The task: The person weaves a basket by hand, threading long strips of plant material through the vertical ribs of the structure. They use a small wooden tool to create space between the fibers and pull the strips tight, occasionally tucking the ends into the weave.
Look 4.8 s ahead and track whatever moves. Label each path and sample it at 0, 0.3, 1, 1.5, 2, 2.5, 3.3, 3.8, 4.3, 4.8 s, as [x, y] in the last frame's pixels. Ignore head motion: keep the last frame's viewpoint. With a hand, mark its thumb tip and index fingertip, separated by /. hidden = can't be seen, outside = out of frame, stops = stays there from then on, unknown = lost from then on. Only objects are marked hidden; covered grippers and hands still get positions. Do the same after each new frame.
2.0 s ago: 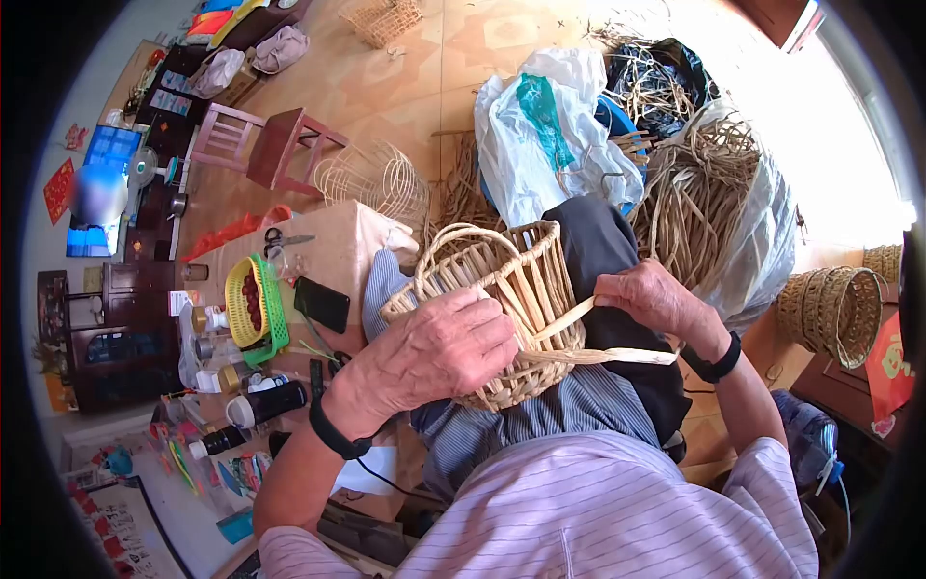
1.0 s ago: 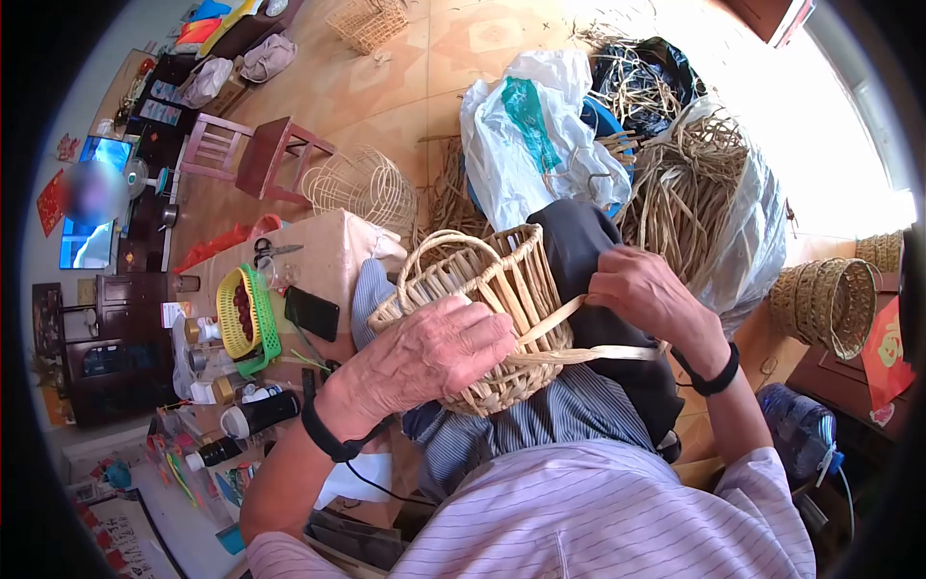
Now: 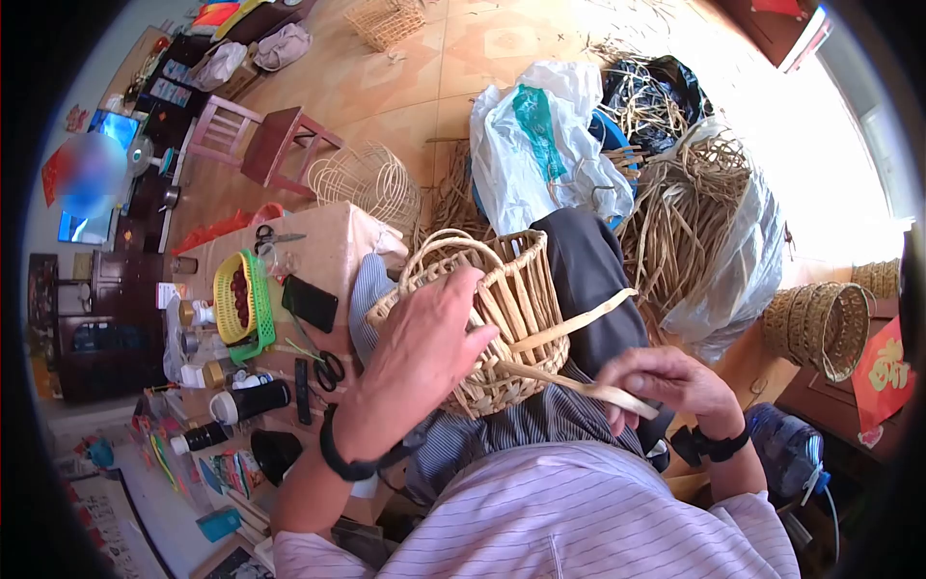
woven basket with two handles: [477, 318] [475, 326] [462, 330] stops
long dried plant strip: [579, 321] [576, 324] [566, 328] [607, 310] [608, 321] [615, 329] [652, 342] [640, 345] [640, 345] [631, 352]
long dried plant strip: [593, 389] [607, 379] [617, 317] [491, 255] [548, 272] [521, 310] [507, 289] [491, 285] [501, 294] [512, 311]
left hand: [487, 329]/[473, 286] [487, 316]/[477, 287] [488, 301]/[483, 283] [487, 307]/[484, 292] [487, 303]/[484, 294] [494, 333]/[499, 308] [509, 319]/[515, 291] [498, 312]/[502, 290] [507, 310]/[504, 289] [499, 319]/[501, 286]
right hand: [627, 393]/[602, 391] [686, 387]/[668, 373] [689, 236]/[688, 223] [536, 330]/[535, 321] [524, 348]/[505, 330] [529, 371]/[509, 340] [520, 337]/[534, 325] [518, 334]/[528, 329] [528, 324]/[532, 313] [531, 328]/[517, 310]

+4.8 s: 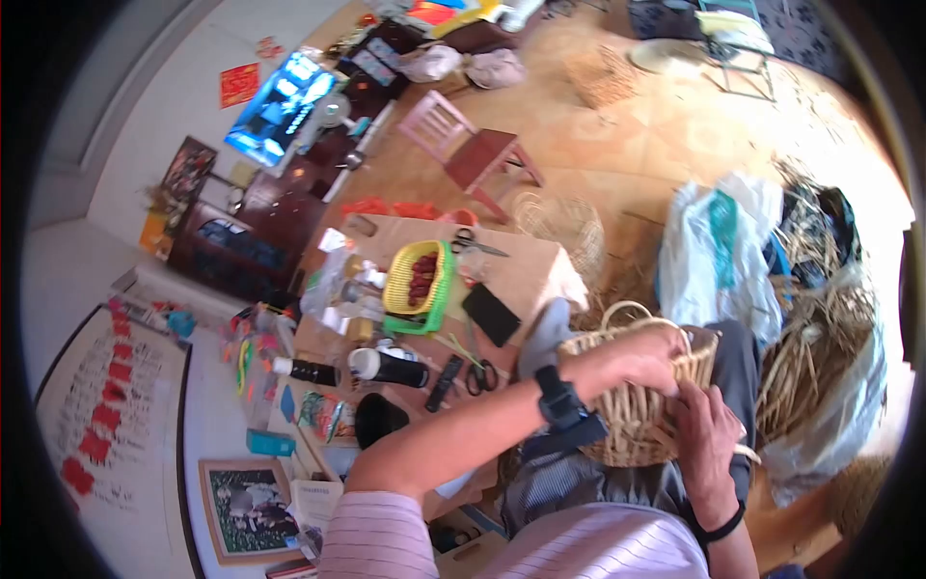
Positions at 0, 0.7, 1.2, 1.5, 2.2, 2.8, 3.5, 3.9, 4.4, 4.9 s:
woven basket with two handles: [637, 391] [635, 392] [638, 392] [633, 391] [650, 379] stops
long dried plant strip: [745, 452] [741, 447] [703, 442] [703, 435] [691, 433] [720, 434] [692, 434] [695, 433] [704, 430] [717, 446]
long dried plant strip: [680, 388] [695, 354] [711, 390] [723, 386] [692, 418] [713, 414] [693, 414] [686, 418] [687, 418] [722, 412]
left hand: [667, 390]/[674, 366] [665, 395]/[673, 362] [671, 398]/[668, 370] [669, 392]/[666, 366] [667, 443]/[655, 423] [671, 420]/[674, 403] [662, 428]/[688, 405] [661, 423]/[680, 403] [663, 414]/[680, 403] [695, 422]/[695, 415]
right hand: [686, 407]/[685, 388] [685, 402]/[687, 399] [730, 395]/[731, 392] [767, 371]/[772, 370] [698, 434]/[707, 428] [748, 423]/[750, 418] [691, 429]/[701, 413] [700, 432]/[708, 424] [704, 425]/[712, 422] [734, 409]/[743, 422]

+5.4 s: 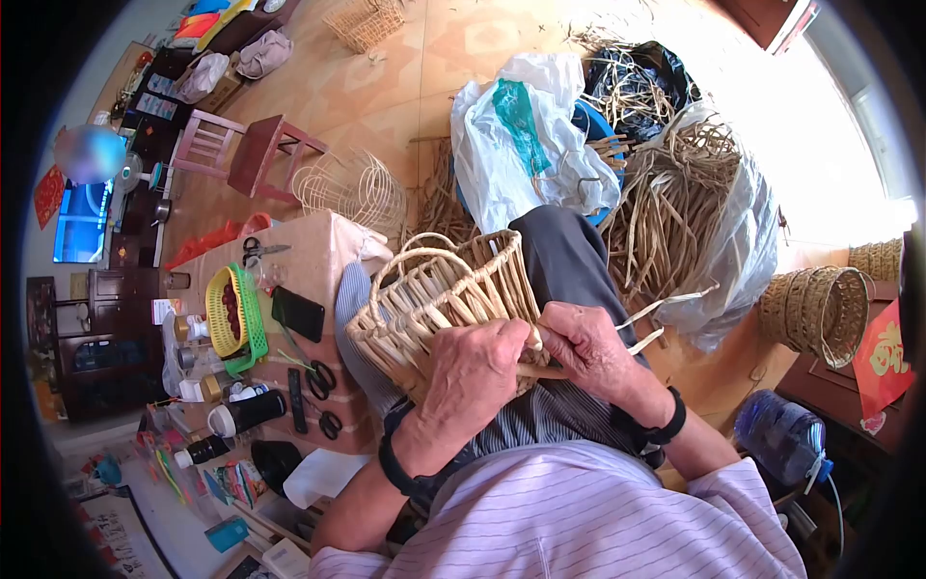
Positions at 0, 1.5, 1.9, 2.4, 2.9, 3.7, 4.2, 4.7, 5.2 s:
woven basket with two handles: [449, 314] [448, 335] stops
long dried plant strip: [547, 372] [556, 334] [550, 342] [460, 306] [485, 332] [462, 327] [447, 330] [437, 334] [437, 338]
long dried plant strip: [538, 339] [542, 322] [533, 326] [568, 305] [562, 309] [591, 299] [589, 301] stops
left hand: [520, 339]/[522, 337] [467, 327]/[462, 308] [467, 333]/[462, 304] [458, 333]/[455, 303] [459, 345]/[466, 312] [469, 348]/[476, 310] [474, 351]/[476, 309] [466, 359]/[475, 316] [467, 349]/[483, 300]
right hand: [538, 341]/[553, 339] [632, 253]/[605, 263] [586, 260]/[561, 267] [483, 355]/[479, 343] [493, 382]/[479, 350] [492, 339]/[504, 334] [503, 338]/[512, 330] [509, 331]/[501, 324] [510, 347]/[496, 325]

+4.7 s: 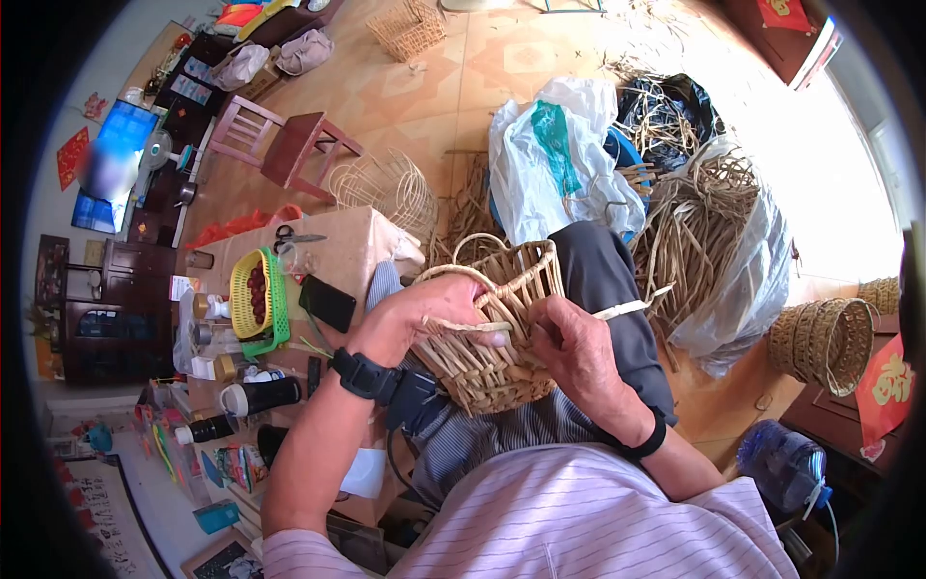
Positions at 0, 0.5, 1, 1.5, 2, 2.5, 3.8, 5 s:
long dried plant strip: [477, 327] [477, 330] [490, 341] [593, 321] [550, 342] [567, 331] [647, 309] [605, 361]
long dried plant strip: [619, 310] [614, 310] [623, 322] [575, 337] [555, 359] [580, 350] [550, 359] [621, 329]
left hand: [504, 351]/[512, 314] [505, 343]/[520, 300] [508, 346]/[518, 301] [505, 337]/[517, 301] [506, 354]/[510, 324] [506, 346]/[514, 323] [522, 315]/[516, 304] [523, 326]/[519, 318]
right hand: [544, 329]/[539, 321] [544, 345]/[534, 322] [555, 350]/[555, 337] [656, 308]/[656, 297] [568, 348]/[573, 340] [604, 323]/[606, 315] [535, 341]/[546, 326] [706, 309]/[692, 308]

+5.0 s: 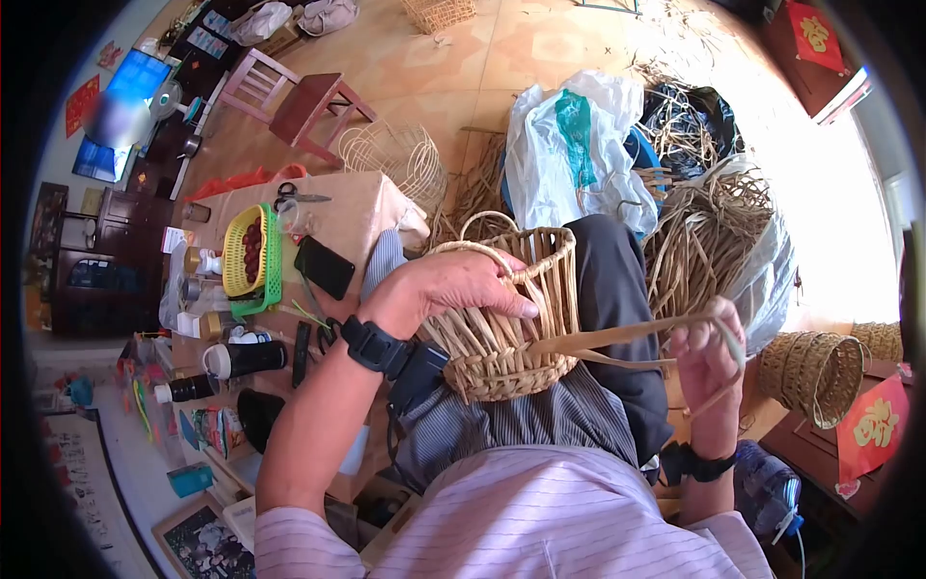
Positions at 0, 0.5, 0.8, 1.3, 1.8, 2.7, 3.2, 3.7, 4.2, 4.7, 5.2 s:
long dried plant strip: [615, 360] [679, 317] [652, 327] [652, 332] [641, 334] [664, 320] [676, 322] [675, 318] [673, 319] [672, 321] [669, 328]
long dried plant strip: [637, 330] [599, 334] [553, 348] [546, 337] [546, 333] [555, 352] [576, 386] [570, 392] [567, 393] stops
left hand: [537, 314]/[530, 305] [532, 304]/[517, 307] [524, 312]/[525, 305] [528, 303]/[522, 308] [528, 306]/[507, 309] [522, 314]/[518, 298] [540, 309]/[528, 299] [534, 310]/[528, 298] [537, 310]/[530, 293] [536, 308]/[526, 301] [537, 312]/[533, 289]
right hand: [724, 322]/[710, 318] [600, 297]/[585, 298] [560, 330]/[555, 320] [561, 327]/[557, 321] [558, 350]/[551, 328] [560, 348]/[565, 336] [559, 329]/[565, 315] [551, 333]/[557, 320] [549, 319]/[553, 311] [556, 323]/[559, 313] [566, 326]/[572, 311]

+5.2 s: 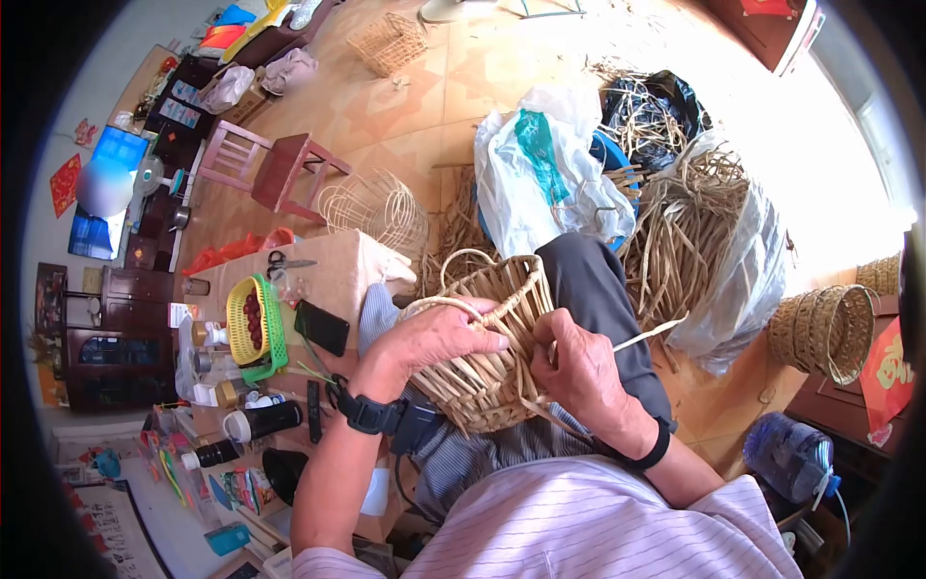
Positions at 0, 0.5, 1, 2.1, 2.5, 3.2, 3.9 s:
long dried plant strip: [647, 334] [641, 337] [639, 348] [650, 365] [574, 366] [556, 368] [599, 356]
long dried plant strip: [553, 418] [546, 417] [537, 400] [543, 385] [594, 316] [555, 354] [606, 324]
left hand: [511, 345]/[509, 322] [506, 347]/[510, 334] [499, 355]/[500, 343] [508, 353]/[510, 327] [502, 354]/[511, 337] [510, 348]/[506, 330] [509, 350]/[508, 337]
right hand: [546, 351]/[547, 337] [542, 351]/[540, 337] [550, 353]/[542, 342] [572, 354]/[575, 346] [633, 294]/[639, 287] [568, 360]/[583, 350] [694, 262]/[710, 270]

